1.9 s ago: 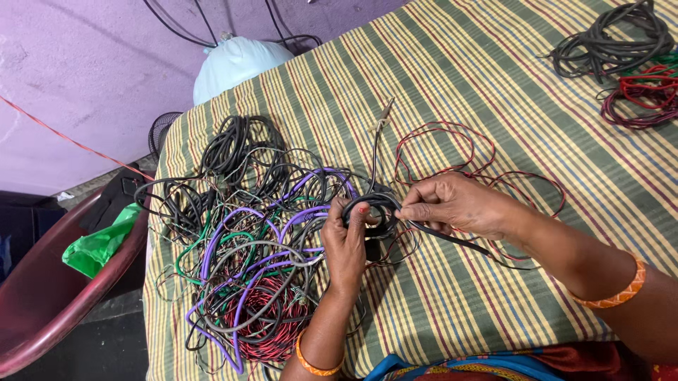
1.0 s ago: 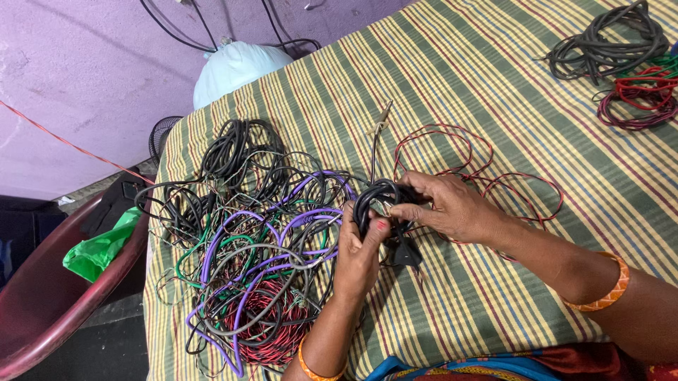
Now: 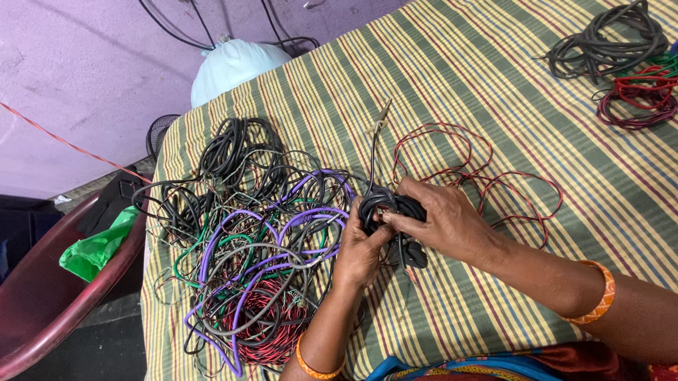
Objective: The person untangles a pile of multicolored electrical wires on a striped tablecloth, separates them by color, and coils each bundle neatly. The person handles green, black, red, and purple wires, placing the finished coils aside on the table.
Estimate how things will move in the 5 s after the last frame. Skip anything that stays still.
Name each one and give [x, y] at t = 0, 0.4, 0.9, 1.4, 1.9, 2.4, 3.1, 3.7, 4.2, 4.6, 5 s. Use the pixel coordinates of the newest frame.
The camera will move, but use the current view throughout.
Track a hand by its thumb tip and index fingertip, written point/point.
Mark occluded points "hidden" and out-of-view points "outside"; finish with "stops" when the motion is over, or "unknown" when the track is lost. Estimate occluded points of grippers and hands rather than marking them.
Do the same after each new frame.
coiled black power cord with plug: [390, 217] [366, 221] [372, 224] [372, 223] [354, 217] [330, 198] [352, 203] [370, 195] [392, 192] [404, 194] [396, 204]
left hand: [394, 226]/[379, 213] [373, 216]/[358, 214] [360, 215]/[364, 211] [354, 205]/[360, 218] [336, 201]/[341, 207] [314, 193]/[317, 190] [331, 201]/[336, 187] [345, 217]/[357, 185] [344, 226]/[371, 185] [358, 227]/[393, 195] [385, 225]/[390, 214]
right hand: [386, 219]/[404, 203] [393, 225]/[378, 204] [394, 214]/[390, 212] [395, 214]/[390, 203] [389, 231]/[389, 219] [394, 227]/[387, 211] [383, 225]/[389, 218] [392, 205]/[381, 188] [397, 198]/[410, 187] [410, 201]/[424, 194] [407, 209]/[414, 201]

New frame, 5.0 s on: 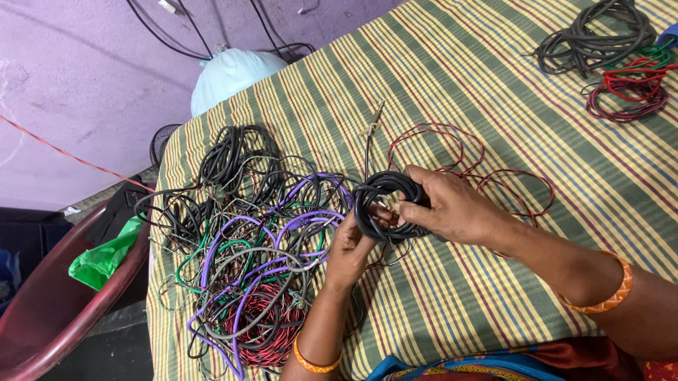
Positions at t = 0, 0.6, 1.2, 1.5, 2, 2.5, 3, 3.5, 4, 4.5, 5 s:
coiled black power cord with plug: [389, 205] [389, 200] [394, 199] [393, 200] [393, 203] [377, 216] [373, 235] [371, 238] [372, 242] [365, 235] [361, 227]
left hand: [379, 226]/[384, 215] [382, 230]/[391, 211] [402, 240]/[386, 204] [401, 236]/[397, 209] [380, 234]/[388, 216] [388, 221]/[375, 206] [344, 209]/[357, 212] [341, 209]/[354, 209] [345, 211]/[360, 211] [340, 209]/[355, 210] [341, 203]/[347, 206]
right hand: [398, 210]/[406, 201] [394, 198]/[385, 182] [400, 200]/[401, 180] [401, 203]/[405, 185] [403, 204]/[408, 183] [399, 222]/[391, 198] [399, 235]/[381, 207] [391, 249]/[365, 213] [401, 251]/[389, 240] [395, 242]/[409, 247] [400, 230]/[397, 224]

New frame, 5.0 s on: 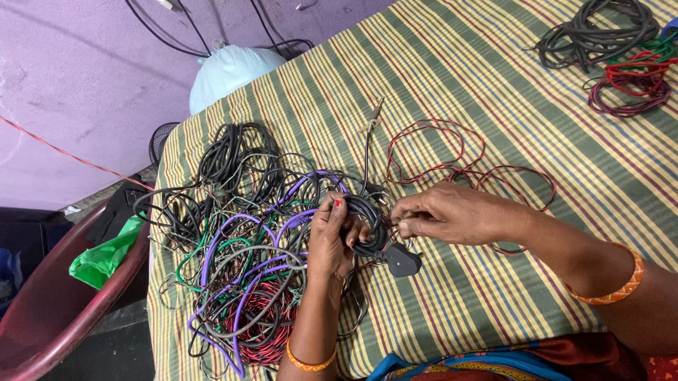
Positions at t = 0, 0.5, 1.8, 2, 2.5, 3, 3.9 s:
coiled black power cord with plug: [360, 224] [372, 225] [626, 14] [630, 17] [625, 29] stops
left hand: [340, 200]/[346, 203] [381, 220]/[369, 219] [385, 210]/[382, 197] [387, 210]/[383, 197] [326, 201]/[320, 189] [264, 205]/[261, 195] [366, 209]/[354, 188]
right hand: [399, 227]/[396, 221] [410, 216]/[412, 215] [655, 3]/[643, 16] [664, 16]/[654, 34] [662, 7]/outside outside [389, 181]/[375, 156]

